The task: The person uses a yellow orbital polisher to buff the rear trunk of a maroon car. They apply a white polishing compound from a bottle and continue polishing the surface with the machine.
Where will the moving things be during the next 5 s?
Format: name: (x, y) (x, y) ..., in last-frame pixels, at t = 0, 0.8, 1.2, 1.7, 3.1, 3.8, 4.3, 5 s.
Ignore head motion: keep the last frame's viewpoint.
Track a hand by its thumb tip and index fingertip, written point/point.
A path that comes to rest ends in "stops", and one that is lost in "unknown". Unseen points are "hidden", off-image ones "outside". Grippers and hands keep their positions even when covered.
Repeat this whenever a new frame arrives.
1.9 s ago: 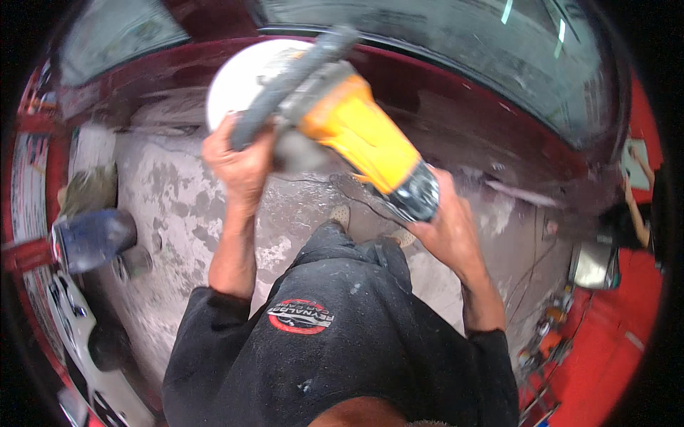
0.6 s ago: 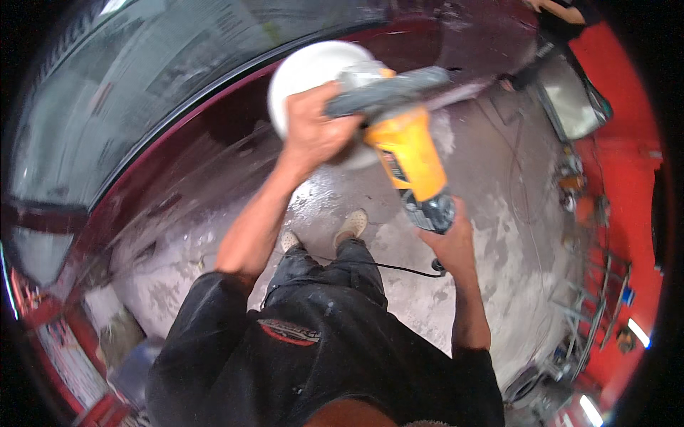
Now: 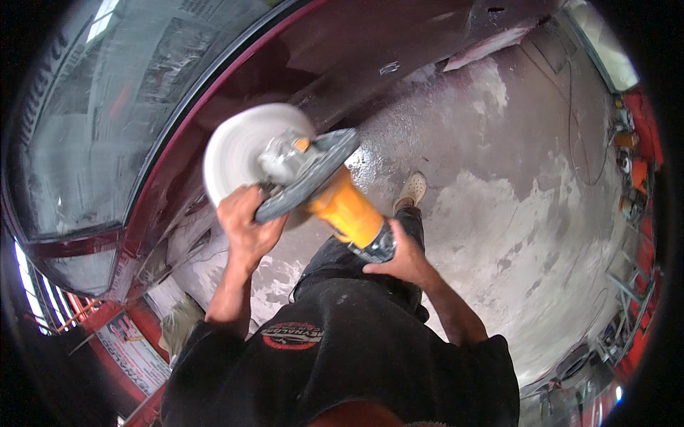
yellow polisher with white pad: (324, 190) (428, 84) (444, 65) (303, 177) (402, 74) (198, 213) (315, 108) (198, 194)
left hand: (286, 199)/(268, 203) (432, 60)/(430, 51) (441, 49)/(446, 40) (281, 177)/(266, 195) (345, 66)/(320, 81) (182, 244)/(171, 242) (252, 133)/(243, 140) (176, 226)/(168, 228)
right hand: (367, 267)/(384, 218) (405, 171)/(420, 150) (412, 142)/(423, 129) (320, 238)/(339, 202) (458, 186)/(485, 144) (280, 251)/(272, 199) (407, 206)/(437, 156) (282, 249)/(289, 193)

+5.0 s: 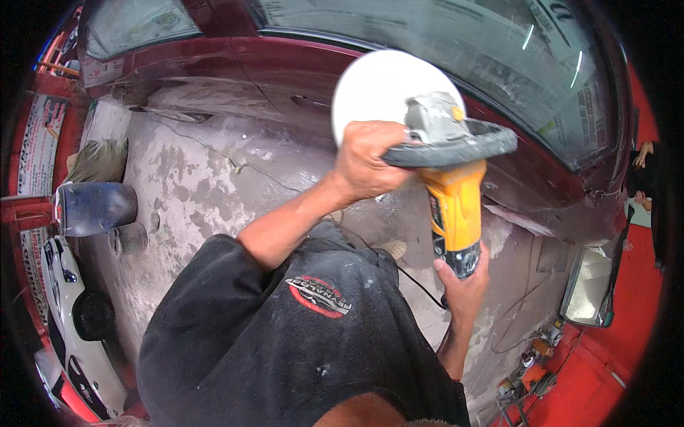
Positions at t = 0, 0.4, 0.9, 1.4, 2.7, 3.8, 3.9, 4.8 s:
yellow polisher with white pad: (449, 169) (295, 113) (391, 170) (428, 194) (459, 218) (505, 225) (509, 227) (475, 223)
left hand: (414, 161)/(406, 150) (242, 115)/(230, 118) (360, 153)/(348, 147) (435, 177)/(429, 167) (460, 207)/(457, 199) (501, 206)/(494, 198) (505, 209)/(499, 201) (462, 211)/(455, 205)
right hand: (437, 260)/(473, 236) (331, 210)/(376, 171) (358, 239)/(398, 229) (365, 228)/(391, 228) (412, 262)/(432, 259) (458, 276)/(483, 275) (459, 276)/(483, 276) (441, 281)/(471, 274)

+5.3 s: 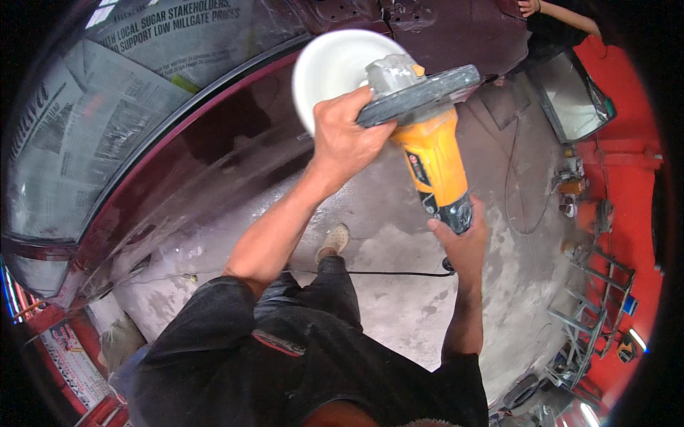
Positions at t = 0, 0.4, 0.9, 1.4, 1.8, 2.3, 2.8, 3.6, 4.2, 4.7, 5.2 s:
yellow polisher with white pad: (421, 124) (434, 110) (401, 131) (429, 114) (424, 118) (261, 215) (222, 253) (273, 227) (161, 283) (190, 259) (177, 269)
left hand: (389, 117)/(373, 112) (400, 98)/(390, 93) (358, 129)/(346, 129) (398, 101)/(388, 94) (396, 109)/(388, 98) (215, 226)/(199, 236) (195, 256)/(181, 264) (250, 226)/(239, 222) (135, 290)/(128, 300) (165, 262)/(160, 261) (155, 273)/(151, 270)
right hand: (433, 222)/(460, 193) (448, 211)/(474, 187) (431, 226)/(459, 194) (447, 208)/(470, 185) (432, 211)/(456, 191) (289, 274)/(317, 241) (237, 300)/(255, 270) (280, 273)/(293, 249) (192, 312)/(202, 285) (209, 306)/(228, 288) (197, 315)/(213, 295)

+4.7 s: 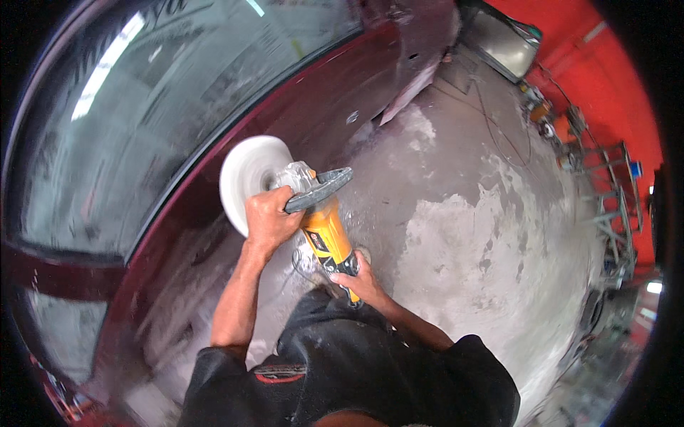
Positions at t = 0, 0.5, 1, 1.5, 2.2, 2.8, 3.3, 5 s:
yellow polisher with white pad: (315, 209) (290, 239) (279, 253) (284, 262) (277, 270) (253, 251) (243, 291) (196, 404)
left hand: (300, 201)/(291, 203) (272, 238)/(267, 234) (255, 252)/(251, 251) (267, 250)/(262, 248) (260, 254)/(254, 252) (231, 235)/(229, 228) (238, 296)/(236, 283) (183, 402)/(184, 407)
right hand: (334, 278)/(345, 255) (315, 305)/(325, 276) (298, 306)/(313, 290) (335, 290)/(339, 293) (341, 406)/(345, 410) (257, 386)/(259, 393) outside unknown

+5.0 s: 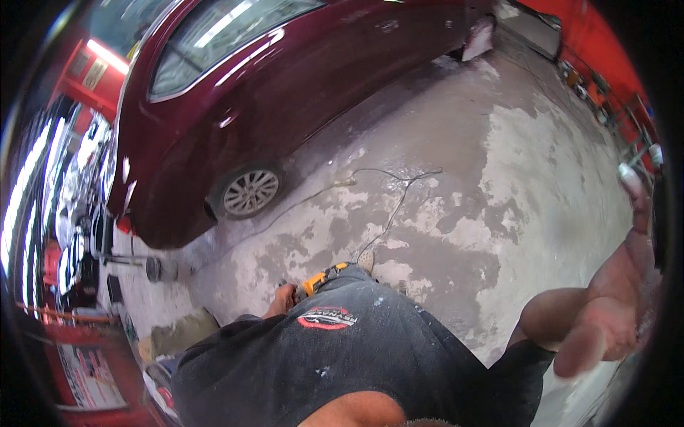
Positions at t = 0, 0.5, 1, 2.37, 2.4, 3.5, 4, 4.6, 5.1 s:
yellow polisher with white pad: (311, 285) (317, 295) (313, 280) (292, 278) (291, 275) (310, 153) (359, 229) (334, 251) (318, 245)
left hand: (296, 283)/(296, 288) (310, 303)/(311, 307) (309, 286)/(306, 295) (283, 288)/(285, 294) (282, 284)/(284, 290) (329, 196)/(322, 193) (352, 260)/(350, 251) (338, 275)/(338, 265) (339, 283)/(340, 272)

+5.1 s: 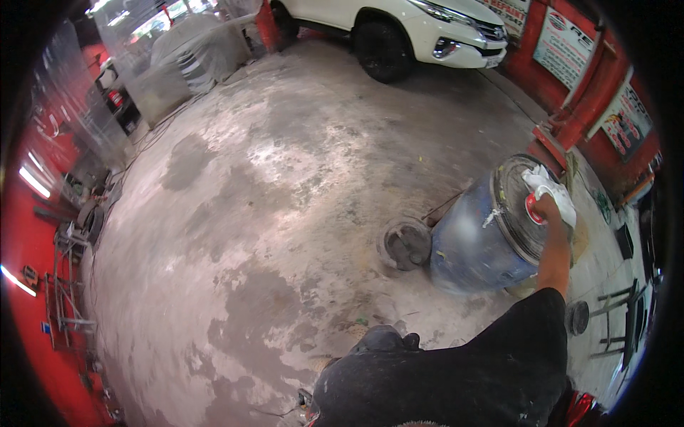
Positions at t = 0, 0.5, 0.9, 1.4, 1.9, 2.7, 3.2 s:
yellow polisher with white pad: (306, 406) (306, 395) (306, 390) (312, 401) (322, 419) outside outside
small white compound applicator: hidden hidden hidden hidden (401, 197) (194, 286) (137, 368)
left hand: (297, 378)/(297, 384) (298, 356)/(296, 362) (298, 352)/(296, 359) (314, 391)/(311, 396) (330, 409)/(334, 417) outside (303, 425)/(311, 423)
right hand: (532, 207)/(539, 204) (530, 210)/(537, 209) (531, 211)/(537, 208) (540, 181)/(552, 177) (384, 180)/(399, 193) (178, 288)/(193, 285) (130, 372)/(138, 367)

